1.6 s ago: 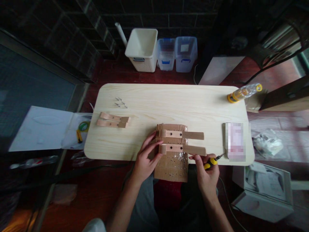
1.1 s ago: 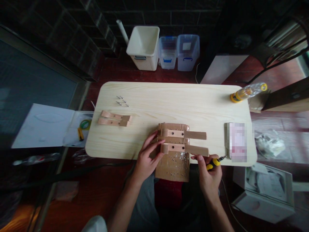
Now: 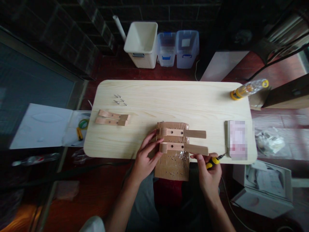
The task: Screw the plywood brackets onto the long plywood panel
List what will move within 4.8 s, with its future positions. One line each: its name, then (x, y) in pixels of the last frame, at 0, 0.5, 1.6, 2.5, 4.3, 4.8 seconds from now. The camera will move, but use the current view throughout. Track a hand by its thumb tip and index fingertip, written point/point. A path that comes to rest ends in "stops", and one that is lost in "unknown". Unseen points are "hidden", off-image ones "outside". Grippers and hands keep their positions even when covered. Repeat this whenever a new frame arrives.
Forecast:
yellow and black screwdriver: (214, 161) (214, 161) (213, 162) (229, 181) (229, 172) (239, 180)
left hand: (161, 151)/(162, 140) (160, 151)/(162, 140) (159, 152)/(161, 141) (118, 162)/(124, 150) (112, 110)/(110, 107) (130, 96)/(131, 94)
right hand: (198, 156)/(207, 163) (198, 156)/(206, 162) (197, 158)/(205, 163) (216, 173)/(215, 167) (216, 167)/(213, 162) (227, 172)/(222, 170)

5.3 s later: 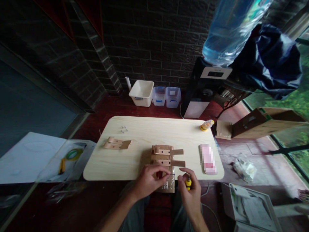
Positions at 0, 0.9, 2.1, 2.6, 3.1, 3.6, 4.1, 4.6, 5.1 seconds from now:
yellow and black screwdriver: (192, 174) (175, 170) (166, 166) (165, 166) (163, 167) (161, 167) stops
left hand: (169, 175)/(170, 176) (155, 166)/(152, 157) (156, 162)/(156, 157) stops

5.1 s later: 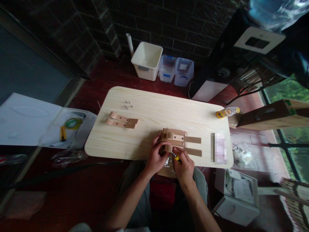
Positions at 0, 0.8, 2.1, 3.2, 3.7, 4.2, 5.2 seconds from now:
yellow and black screwdriver: (176, 158) (178, 156) (200, 163) (207, 180) (209, 181) (205, 176) (183, 160)
curved plywood bracket: (182, 150) (183, 150) (185, 154) (190, 168) (192, 169) (191, 166) (185, 159)
left hand: (169, 150)/(170, 145) (169, 150)/(171, 145) (172, 153)/(171, 148) (177, 164)/(174, 156) (178, 168)/(174, 157) (175, 165)/(171, 153) (171, 162)/(168, 153)
right hand: (177, 157)/(172, 150) (176, 155)/(174, 148) (196, 162)/(203, 152) (207, 183)/(210, 163) (209, 186)/(212, 164) (205, 180)/(211, 161) (178, 163)/(177, 160)

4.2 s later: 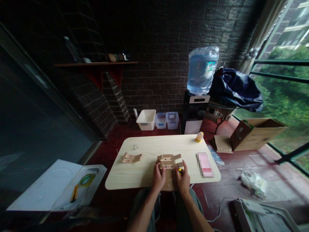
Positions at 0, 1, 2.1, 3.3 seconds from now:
yellow and black screwdriver: (180, 169) (167, 164) stops
left hand: (164, 167)/(161, 163) (162, 169)/(160, 164) (162, 173)/(162, 172) (164, 172)/(164, 166)
right hand: (177, 169)/(184, 162) (165, 166)/(165, 166) stops

